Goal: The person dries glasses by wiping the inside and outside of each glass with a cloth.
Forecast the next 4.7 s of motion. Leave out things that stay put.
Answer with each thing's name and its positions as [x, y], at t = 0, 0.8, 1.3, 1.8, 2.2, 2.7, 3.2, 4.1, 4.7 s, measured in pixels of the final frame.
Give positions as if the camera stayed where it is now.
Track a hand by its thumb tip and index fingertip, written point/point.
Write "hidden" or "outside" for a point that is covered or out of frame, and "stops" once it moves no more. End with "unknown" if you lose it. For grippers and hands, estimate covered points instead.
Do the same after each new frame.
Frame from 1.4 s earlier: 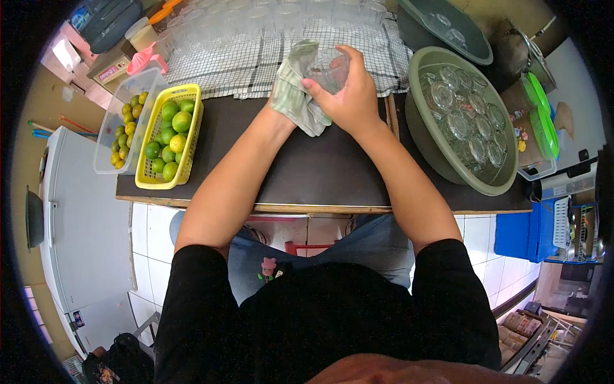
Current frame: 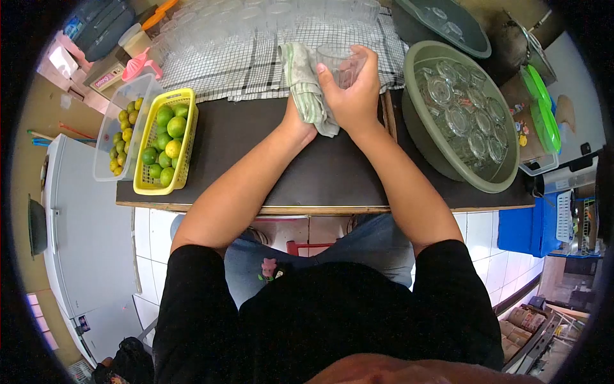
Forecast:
clear glass mug with handle: [338, 66] [291, 135] [293, 131] [293, 131] [293, 131] [293, 131] [293, 131] [309, 123] [316, 89]
pale green and white cloth: [305, 88] [259, 67] [273, 69] [311, 74] [306, 78] [294, 70] [307, 63] [341, 71] [357, 64]
left hand: [312, 64]/[332, 61] [239, 41]/[263, 30] [307, 68]/[313, 41] [289, 60]/[293, 57] [269, 53]/[279, 53] [273, 56]/[270, 49] [298, 57]/[297, 40] [296, 56]/[306, 58] [282, 46]/[310, 70]
right hand: [317, 69]/[350, 50] [295, 167]/[278, 110] [323, 59]/[332, 48] [341, 65]/[339, 56] [345, 76]/[334, 67] [346, 91]/[328, 85] [308, 86]/[316, 56] [292, 98]/[298, 75] [340, 61]/[343, 49]

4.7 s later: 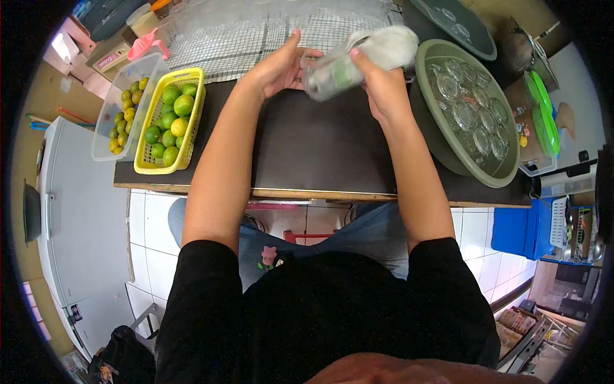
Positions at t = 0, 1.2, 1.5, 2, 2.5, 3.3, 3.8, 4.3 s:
clear glass mug with handle: [331, 75] [303, 37] [300, 41] [315, 53] [329, 60] [328, 53] [328, 56] [332, 66]
pale green and white cloth: [372, 54] [328, 51] [336, 51] [326, 59] [334, 65] [331, 57] [332, 58] [335, 70]
left hand: [299, 31]/[323, 58] [279, 22]/[297, 35] [262, 23]/[299, 39] [292, 23]/[310, 50] [317, 37]/[319, 43] [318, 44]/[317, 28] [312, 36]/[322, 28] [336, 55]/[331, 38]
right hand: [357, 49]/[359, 39] [346, 51]/[369, 38] [334, 62]/[354, 42] [337, 71]/[336, 49] [334, 71]/[334, 56] [337, 73]/[338, 58] [345, 69]/[344, 54] [343, 71]/[330, 71]

